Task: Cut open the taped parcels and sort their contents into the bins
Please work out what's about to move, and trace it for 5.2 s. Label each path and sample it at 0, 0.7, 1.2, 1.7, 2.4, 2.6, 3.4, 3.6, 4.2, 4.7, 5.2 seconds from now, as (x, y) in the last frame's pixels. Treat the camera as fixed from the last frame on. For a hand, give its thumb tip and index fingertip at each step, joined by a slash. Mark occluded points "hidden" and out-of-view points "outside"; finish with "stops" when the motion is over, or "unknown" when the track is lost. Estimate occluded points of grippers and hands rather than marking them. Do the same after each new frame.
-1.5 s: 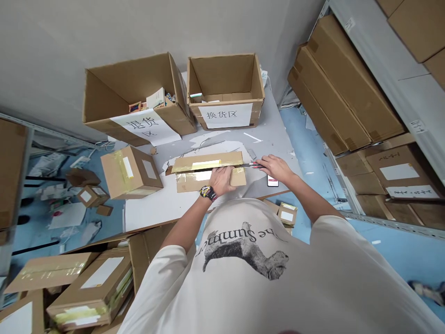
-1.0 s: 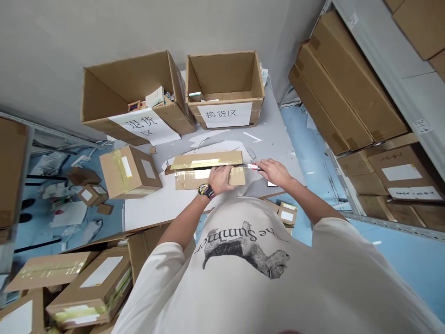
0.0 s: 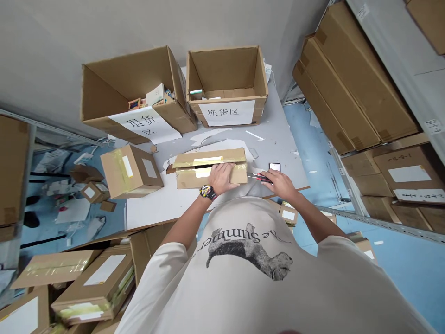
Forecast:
red and black utility knife: (261, 177) (236, 169) (165, 187) (182, 196) (173, 204) stops
left hand: (239, 185)/(236, 166) (234, 183)/(234, 169) (171, 192)/(170, 185) (182, 201)/(182, 195) (203, 185)/(207, 183) (206, 184)/(202, 183) (177, 183)/(184, 167) (181, 185)/(184, 164) (197, 189)/(193, 157) (209, 192)/(215, 170) (227, 178)/(229, 167)
right hand: (263, 182)/(259, 175) (236, 173)/(237, 160) (215, 180)/(212, 169) (223, 182)/(219, 175) (216, 196)/(214, 192) (216, 189)/(217, 182) (243, 177)/(248, 161) (240, 176)/(241, 159) (237, 162)/(238, 144) stops

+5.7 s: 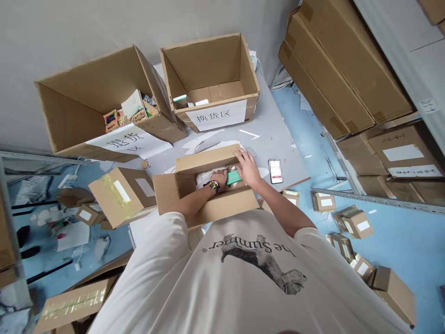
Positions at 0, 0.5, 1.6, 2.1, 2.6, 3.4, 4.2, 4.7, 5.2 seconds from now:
long taped cardboard parcel: (212, 182) (214, 182) (216, 180) (221, 175) (216, 162) (203, 171) stops
green product box: (233, 176) (231, 177) (215, 169) (177, 179) (168, 170) (201, 220) (219, 202) (213, 205) (212, 206)
left hand: (227, 188)/(226, 175) (224, 189)/(224, 177) (210, 184)/(203, 170) (185, 187)/(172, 180) (182, 175)/(162, 162) (213, 230)/(200, 203) unknown
right hand: (239, 167)/(232, 150) (238, 163)/(233, 151) (247, 166)/(248, 150) (247, 171)/(248, 160) (238, 154)/(242, 145) (204, 234)/(199, 207) (219, 211)/(217, 195) (217, 212)/(214, 196) (222, 204)/(215, 200)

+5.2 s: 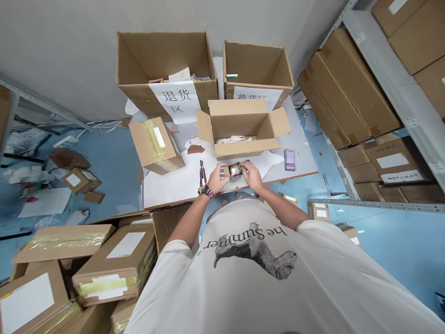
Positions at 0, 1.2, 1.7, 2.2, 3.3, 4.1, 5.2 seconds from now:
green product box: (234, 171) (231, 171) (231, 172) (234, 172) (233, 183) (233, 183) hidden
pink bottle: (235, 171) (235, 171) (233, 172) (236, 171) (236, 148) (234, 152) (240, 163)
left hand: (229, 176)/(228, 164) (232, 178)/(232, 166) (234, 179)/(233, 164) (235, 179)/(233, 165) (214, 154)/(217, 148) (229, 156)/(238, 152) (230, 161)/(247, 162)
right hand: (244, 169)/(238, 165) (231, 175)/(234, 170) (233, 176)/(233, 170) (235, 176)/(234, 167) (253, 133)/(253, 135) (245, 129)/(238, 122) (249, 146)/(227, 145)

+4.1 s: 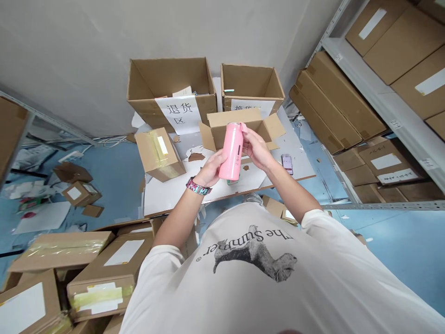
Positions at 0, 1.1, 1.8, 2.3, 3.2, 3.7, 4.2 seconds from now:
green product box: (232, 181) hidden hidden hidden (227, 172) (224, 177) (227, 176)
pink bottle: (232, 151) (238, 160) (241, 170) (242, 165) (242, 165) (236, 169) (239, 168)
left hand: (227, 154)/(235, 153) (228, 159)/(244, 162) (244, 178)/(241, 166) (243, 175)/(237, 163) (235, 180)/(230, 167) (232, 183)/(228, 172) (231, 183)/(227, 172)
right hand: (241, 130)/(235, 126) (244, 142)/(225, 146) (250, 157)/(247, 147) (245, 164)/(248, 152) (248, 167)/(252, 154) (240, 172)/(244, 158) (241, 171)/(243, 157)

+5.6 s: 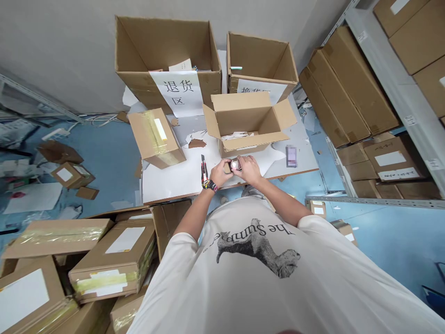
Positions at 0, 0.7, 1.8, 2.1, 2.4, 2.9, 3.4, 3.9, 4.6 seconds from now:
green product box: (234, 166) (233, 165) (233, 166) (232, 166) (234, 166) (234, 167) (234, 166) (235, 166) (245, 136)
left hand: (231, 173)/(231, 162) (234, 172)/(227, 159) (235, 171)/(226, 161) (234, 172)/(226, 159) (235, 172)/(225, 155) (233, 174)/(231, 162) (239, 173)/(230, 163) (237, 174)/(230, 162) (247, 154)/(242, 129)
right hand: (234, 169)/(235, 160) (238, 164)/(239, 158) (238, 166)/(237, 161) (237, 168)/(236, 162) (237, 168)/(237, 161) (241, 166)/(237, 161) (234, 174)/(234, 161) (235, 175)/(235, 159) (244, 153)/(247, 128)

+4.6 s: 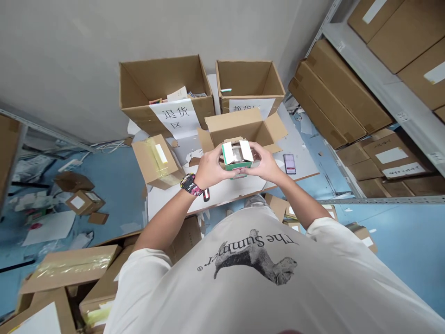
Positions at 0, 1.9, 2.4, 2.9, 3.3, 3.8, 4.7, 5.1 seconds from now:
long taped cardboard parcel: (240, 135) (240, 135) (240, 135) (240, 135) (240, 135) (239, 139) (232, 119) (266, 96)
green product box: (237, 155) (248, 95) (245, 91) (244, 95) (250, 90) hidden hidden hidden
left hand: (241, 171)/(234, 148) (245, 95)/(243, 98) (243, 91)/(241, 90) (244, 93)/(243, 94) (234, 95)/(236, 94) (209, 146)/(202, 141) (186, 121)/(182, 129) (206, 94)/(203, 98)
right hand: (239, 171)/(239, 147) (253, 99)/(249, 97) (248, 91)/(243, 90) (243, 97)/(240, 92) (259, 98)/(255, 94) (275, 130)/(277, 129) (283, 110)/(276, 117) (336, 118)/(323, 120)

